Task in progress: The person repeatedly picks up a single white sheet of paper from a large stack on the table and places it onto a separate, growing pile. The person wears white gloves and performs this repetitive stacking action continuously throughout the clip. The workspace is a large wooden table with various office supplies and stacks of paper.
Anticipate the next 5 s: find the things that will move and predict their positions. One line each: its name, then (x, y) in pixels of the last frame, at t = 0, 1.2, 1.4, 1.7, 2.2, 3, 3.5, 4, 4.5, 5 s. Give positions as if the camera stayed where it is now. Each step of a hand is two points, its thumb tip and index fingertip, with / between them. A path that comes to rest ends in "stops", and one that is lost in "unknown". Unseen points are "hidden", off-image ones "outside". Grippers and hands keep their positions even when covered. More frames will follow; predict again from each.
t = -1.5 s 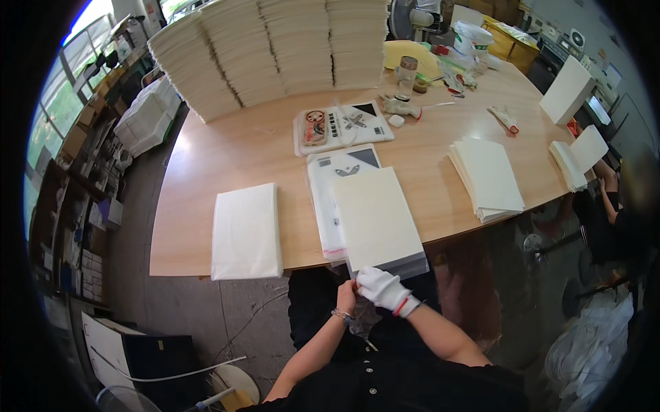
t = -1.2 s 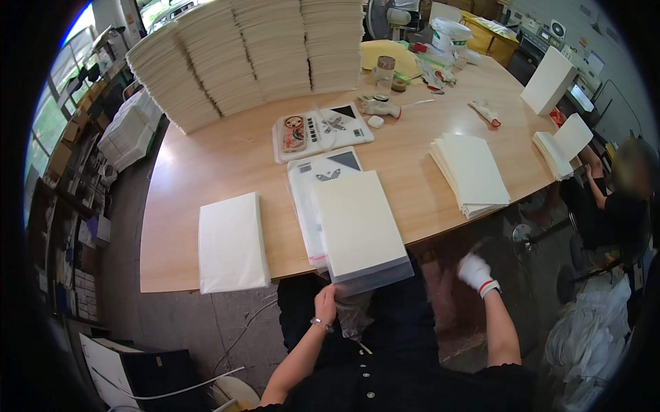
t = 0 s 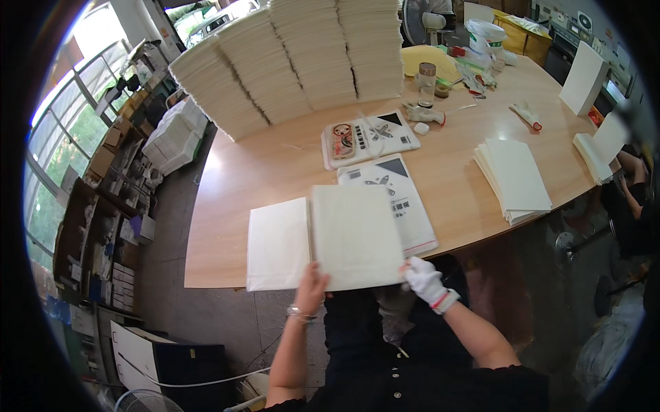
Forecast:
paper pack in clear plastic bag: (357, 236) (277, 246) stops
bundle of white paper sheets: (518, 176) (513, 176) (516, 175) (497, 215) (434, 275) (436, 277) (405, 226) (402, 227) (398, 231) (395, 233)
printed clear plastic bag: (397, 201) (397, 201) (397, 201) (384, 206) (380, 208) (375, 208) (403, 227) (403, 230) (400, 235) (395, 233)
left hand: (326, 275)/(319, 264) (366, 258)/(370, 236) (373, 247)/(373, 242) (378, 245)/(375, 241) (369, 238)/(364, 236) (406, 260)/(397, 248) (423, 285)/(424, 282) (382, 287)/(392, 286) (363, 294)/(361, 281) (369, 277)/(365, 285)
right hand: (404, 268)/(401, 270) (540, 205)/(542, 208) (540, 200)/(540, 200) (543, 236)/(542, 225) (484, 290)/(480, 280) (483, 299)/(477, 295) (448, 263)/(441, 261) (386, 293)/(389, 290) (480, 280)/(480, 269) (438, 255)/(444, 260)

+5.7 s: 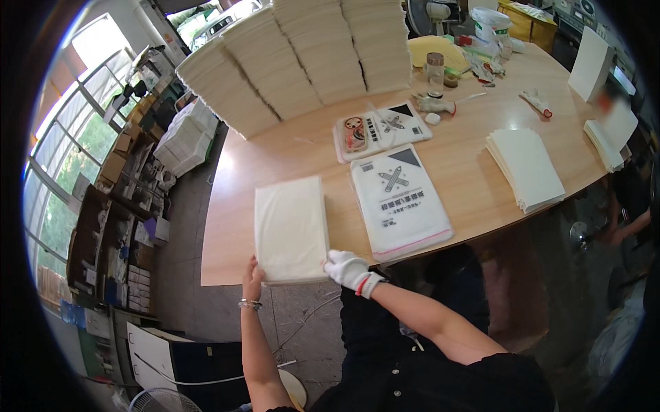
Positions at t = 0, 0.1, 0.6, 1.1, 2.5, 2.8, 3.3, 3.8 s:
bundle of white paper sheets: (528, 167) (528, 167) (528, 167) (528, 167) (539, 154) (464, 268) (458, 256) (451, 258)
left hand: (263, 270)/(261, 258) (262, 275)/(261, 262) (271, 277)/(268, 265) (357, 249)/(359, 240) (394, 233)/(394, 231) (393, 230)/(392, 225) (396, 238)/(391, 233) (418, 247)/(414, 238)
right hand: (323, 261)/(332, 264) (319, 271)/(329, 267) (327, 261)/(332, 252) (550, 210)/(546, 207) (560, 181)/(560, 182) (520, 271)/(512, 259) (495, 287)/(490, 279) (483, 294)/(479, 288)

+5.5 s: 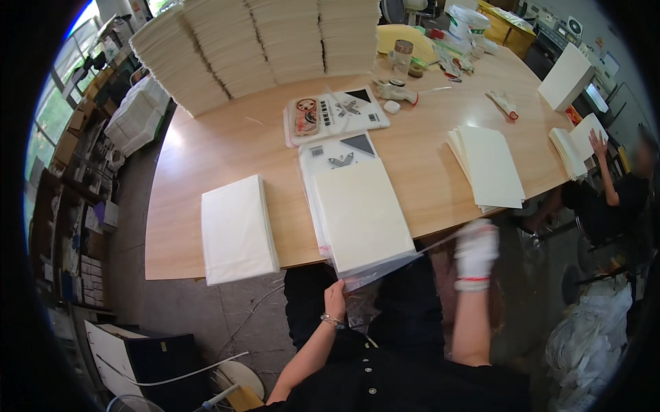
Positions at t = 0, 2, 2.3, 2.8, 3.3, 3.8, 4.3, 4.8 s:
bundle of white paper sheets: (364, 216) (238, 225) stops
printed clear plastic bag: (365, 220) (238, 225) stops
bundle of white paper sheets: (492, 167) (492, 167) (492, 167) (498, 166) (498, 164) (512, 157) (404, 284) (411, 261)
left hand: (341, 280)/(352, 282) (202, 268)/(191, 260) (277, 245)/(278, 237) (322, 256)/(327, 253) (328, 275)/(333, 271) (345, 230)/(346, 226) (341, 222)/(342, 216) (349, 223)/(354, 223)
right hand: (465, 228)/(462, 232) (381, 242)/(381, 239) (508, 210)/(506, 213) (507, 202)/(504, 209) (487, 198)/(492, 200) (510, 189)/(507, 190) (450, 306)/(441, 306) (442, 298)/(433, 299)

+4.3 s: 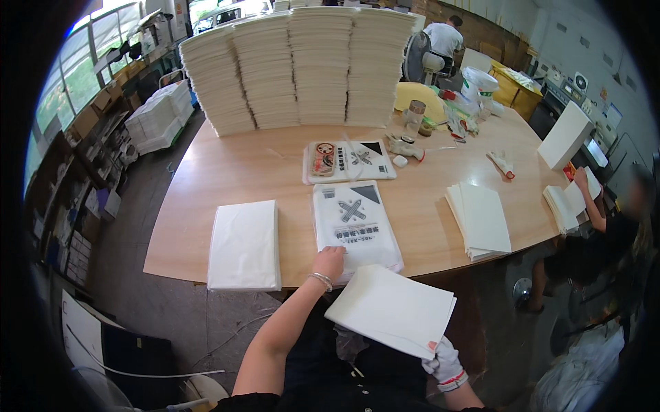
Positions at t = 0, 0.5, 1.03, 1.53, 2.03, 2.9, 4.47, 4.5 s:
bundle of white paper sheets: (393, 310) (401, 291) (394, 287) (381, 297) (366, 299) (378, 291) (372, 249) (371, 249)
printed clear plastic bag: (356, 228) (355, 226) (356, 226) (348, 236) (338, 241) (352, 238) (371, 255) (369, 254)
left hand: (340, 258)/(341, 253) (348, 259)/(352, 260) (352, 274)/(352, 270) (353, 301)/(362, 296) (354, 314)/(359, 307) (359, 309)/(363, 307) (337, 306)/(342, 295) (338, 307)/(342, 298)
right hand: (433, 339)/(425, 339) (426, 332)/(418, 333) (410, 335)/(400, 338) (385, 353)/(379, 354) (388, 348)/(388, 352) (400, 335)/(393, 334) (412, 296)/(411, 291) (411, 296)/(410, 293)

